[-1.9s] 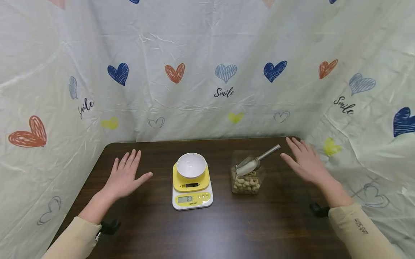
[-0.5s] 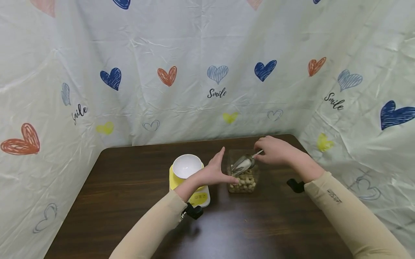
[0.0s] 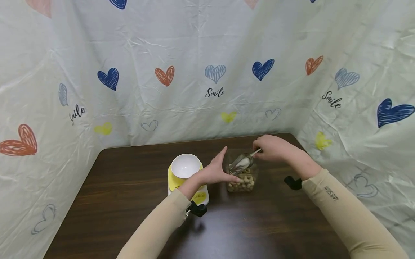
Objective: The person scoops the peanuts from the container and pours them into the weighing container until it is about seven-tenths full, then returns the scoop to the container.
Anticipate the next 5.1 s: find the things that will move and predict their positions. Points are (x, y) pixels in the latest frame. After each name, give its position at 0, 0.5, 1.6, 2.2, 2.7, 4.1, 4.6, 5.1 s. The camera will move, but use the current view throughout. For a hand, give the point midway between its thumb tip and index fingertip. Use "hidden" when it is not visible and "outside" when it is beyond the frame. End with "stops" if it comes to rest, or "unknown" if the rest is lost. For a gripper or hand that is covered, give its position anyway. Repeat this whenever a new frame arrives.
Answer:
metal scoop: (244, 162) (246, 154) (243, 162) (243, 164) (242, 163) (244, 159) stops
right hand: (260, 156) (259, 147) (252, 156) (252, 159) (252, 158) (256, 151) stops

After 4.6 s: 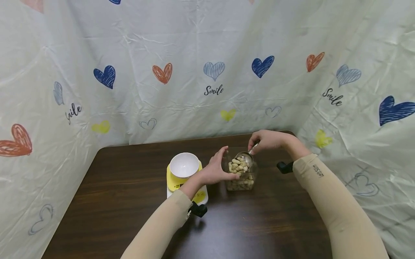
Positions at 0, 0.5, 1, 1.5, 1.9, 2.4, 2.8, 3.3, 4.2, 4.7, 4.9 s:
metal scoop: (244, 158) (246, 157) (246, 156) (247, 153) (248, 152) (250, 152) (251, 152) (252, 150) (235, 147) (213, 147) (208, 150)
right hand: (256, 152) (258, 151) (258, 150) (260, 147) (262, 145) (266, 145) (267, 146) (269, 145) (253, 142) (230, 142) (224, 143)

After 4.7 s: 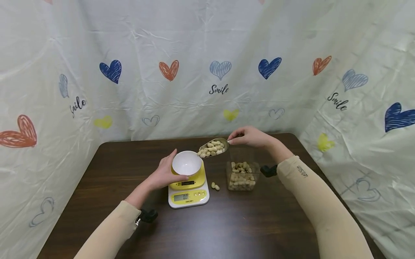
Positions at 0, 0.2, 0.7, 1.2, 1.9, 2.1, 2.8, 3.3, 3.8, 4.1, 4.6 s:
metal scoop: (217, 147) (212, 149) (208, 149) (209, 148) (233, 140) (243, 139) (250, 152) (246, 154) (245, 157) (246, 162) (246, 164)
left hand: (188, 163) (189, 164) (189, 164) (189, 164) (199, 155) (212, 157) (239, 163) stops
right hand: (235, 142) (228, 143) (224, 142) (224, 140) (251, 134) (261, 134) (266, 143) (260, 146) (257, 151) (259, 157) (257, 159)

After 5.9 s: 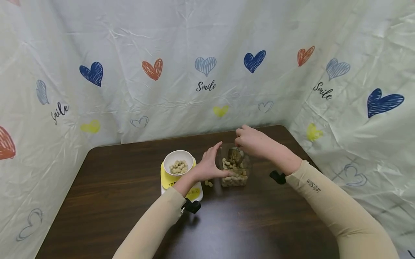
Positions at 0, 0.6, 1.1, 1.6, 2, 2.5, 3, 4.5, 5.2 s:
metal scoop: (235, 156) (236, 160) (236, 160) (237, 159) (238, 156) (238, 157) (237, 155) (239, 149) (242, 148)
right hand: (245, 149) (247, 155) (245, 154) (247, 154) (250, 150) (248, 150) (249, 147) (251, 139) (255, 141)

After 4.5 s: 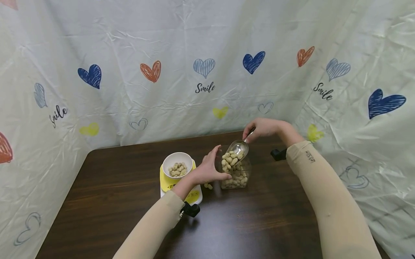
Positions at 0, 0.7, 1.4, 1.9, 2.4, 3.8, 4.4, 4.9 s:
metal scoop: (238, 150) (241, 150) (239, 146) (226, 142) (207, 146) (201, 148) (228, 138) (239, 149)
left hand: (232, 160) (231, 160) (229, 159) (210, 159) (177, 161) (177, 166) (185, 158) (215, 163)
right hand: (251, 141) (255, 142) (255, 139) (244, 136) (225, 142) (218, 142) (247, 132) (256, 141)

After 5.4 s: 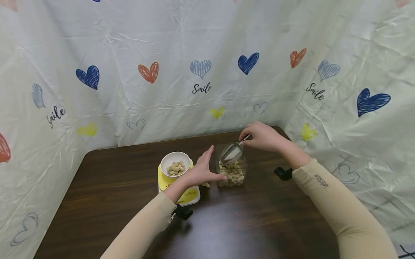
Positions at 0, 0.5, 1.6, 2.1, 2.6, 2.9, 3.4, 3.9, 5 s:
metal scoop: (233, 151) (232, 153) (232, 161) (233, 160) (232, 159) (232, 158) (233, 156) (233, 154) (234, 150)
right hand: (247, 144) (244, 146) (241, 154) (242, 154) (242, 152) (243, 151) (245, 148) (245, 144) (247, 140)

